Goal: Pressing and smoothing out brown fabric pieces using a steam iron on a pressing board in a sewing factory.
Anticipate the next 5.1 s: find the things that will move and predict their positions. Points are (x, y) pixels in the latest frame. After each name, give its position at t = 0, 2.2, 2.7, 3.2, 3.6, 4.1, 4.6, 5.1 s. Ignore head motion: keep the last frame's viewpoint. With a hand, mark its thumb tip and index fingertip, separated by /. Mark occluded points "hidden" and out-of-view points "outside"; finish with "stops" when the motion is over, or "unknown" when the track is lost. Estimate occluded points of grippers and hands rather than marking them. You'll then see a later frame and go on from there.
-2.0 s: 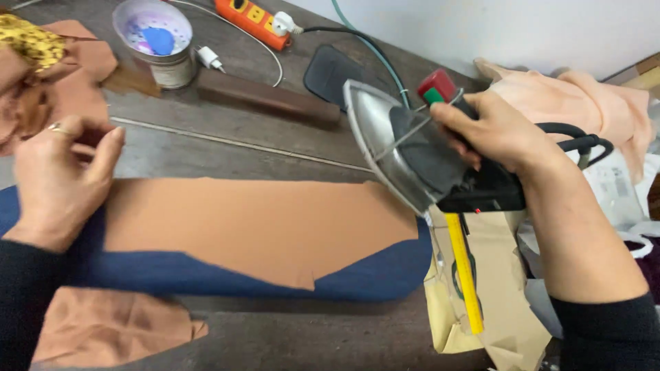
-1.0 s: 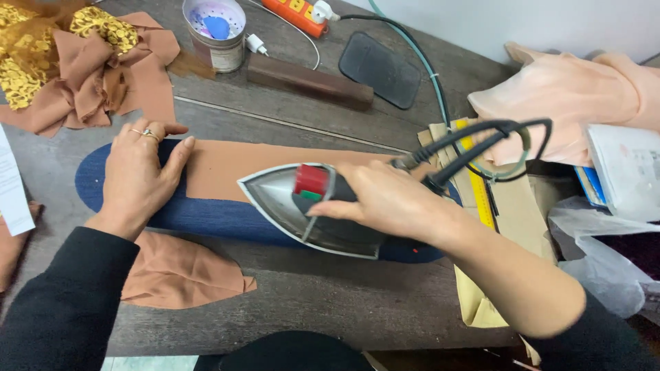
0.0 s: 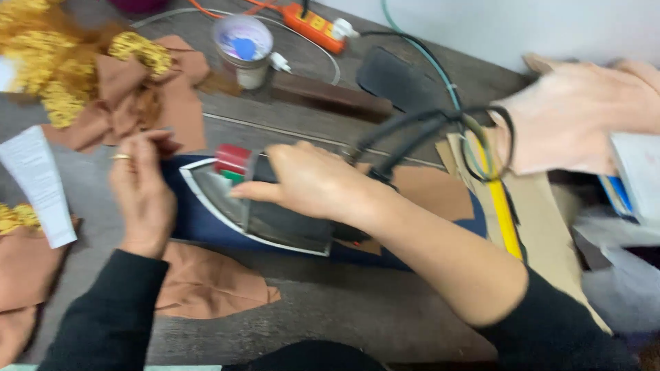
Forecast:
steam iron with black handle: (273, 206) (412, 90) (407, 85) stops
smooth brown fabric piece: (387, 196) (387, 196) (387, 196) (342, 216) (364, 189) (243, 269) outside outside
left hand: (141, 140)/(165, 137) (196, 190)/(185, 179) (230, 171)/(223, 161) (238, 164)/(222, 176) (202, 161)/(191, 164) outside outside outside
right hand: (232, 195)/(288, 184) (408, 57)/(419, 77) (439, 141)/(430, 171) (446, 171)/(438, 171) (495, 160)/(497, 152) (425, 225)/(430, 225) (232, 184)/(238, 186) (149, 56)/(156, 53)

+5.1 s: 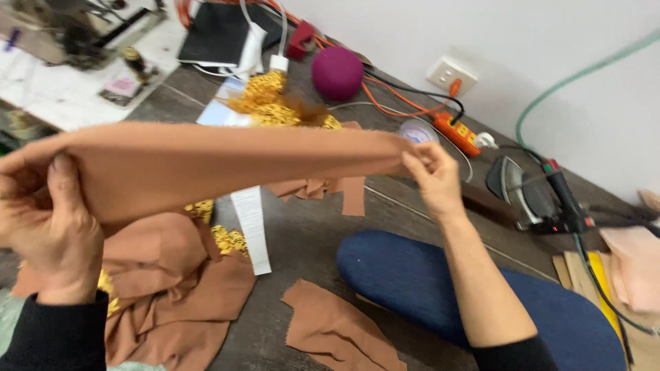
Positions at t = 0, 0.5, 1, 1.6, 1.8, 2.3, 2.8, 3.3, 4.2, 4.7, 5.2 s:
smooth brown fabric piece: (227, 165) (248, 225) (290, 249) (324, 238) (324, 238) (321, 233) (327, 211) stops
wrinkled brown fabric piece: (335, 330) (335, 330) (335, 330) (335, 330) (335, 330) (335, 330) (335, 330) (335, 330) (321, 323) outside outside
blue padded pressing board: (474, 304) (474, 304) (474, 304) (474, 304) (474, 304) (474, 304) (456, 330) (500, 340) (523, 342) stops
left hand: (55, 159)/(48, 156) (157, 182)/(153, 176) (194, 218)/(187, 218) (256, 194)/(252, 197) (258, 194)/(249, 201) (255, 189)/(245, 191) (324, 276)/(325, 254) (383, 280)/(370, 258) (324, 369)/(317, 356) outside outside
right hand: (404, 157)/(409, 156) (382, 212)/(392, 219) (455, 243)/(455, 244) (417, 222)/(426, 224) (417, 222)/(425, 223) (436, 220)/(438, 221) (590, 309)/(594, 316) (626, 352)/(618, 361) (357, 370)/(358, 368) outside/(449, 370) outside

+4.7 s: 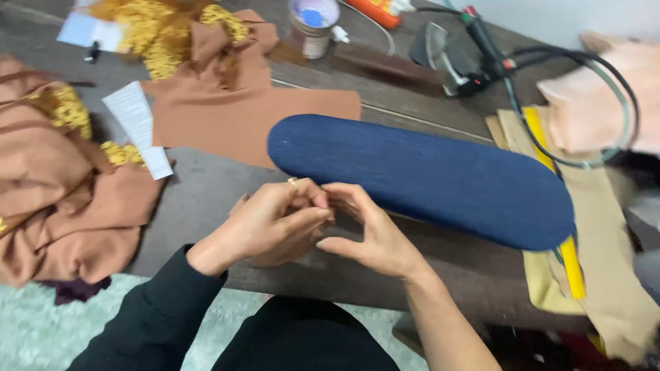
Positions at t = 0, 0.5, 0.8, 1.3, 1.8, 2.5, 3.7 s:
wrinkled brown fabric piece: (289, 235) (380, 233) (421, 250) (480, 215) (463, 201) (427, 187) (425, 180)
left hand: (324, 216)/(324, 216) (371, 229)/(380, 225) (444, 216)/(454, 219) (421, 220)/(394, 222) (335, 181)/(326, 184) (330, 141)/(320, 144) (394, 188)/(396, 142)
right hand: (318, 244)/(321, 196) (417, 221)/(405, 225) (447, 225)/(444, 231) (614, 190)/(598, 192) (636, 206)/(623, 207) (555, 184)/(553, 189) (583, 182)/(582, 169)

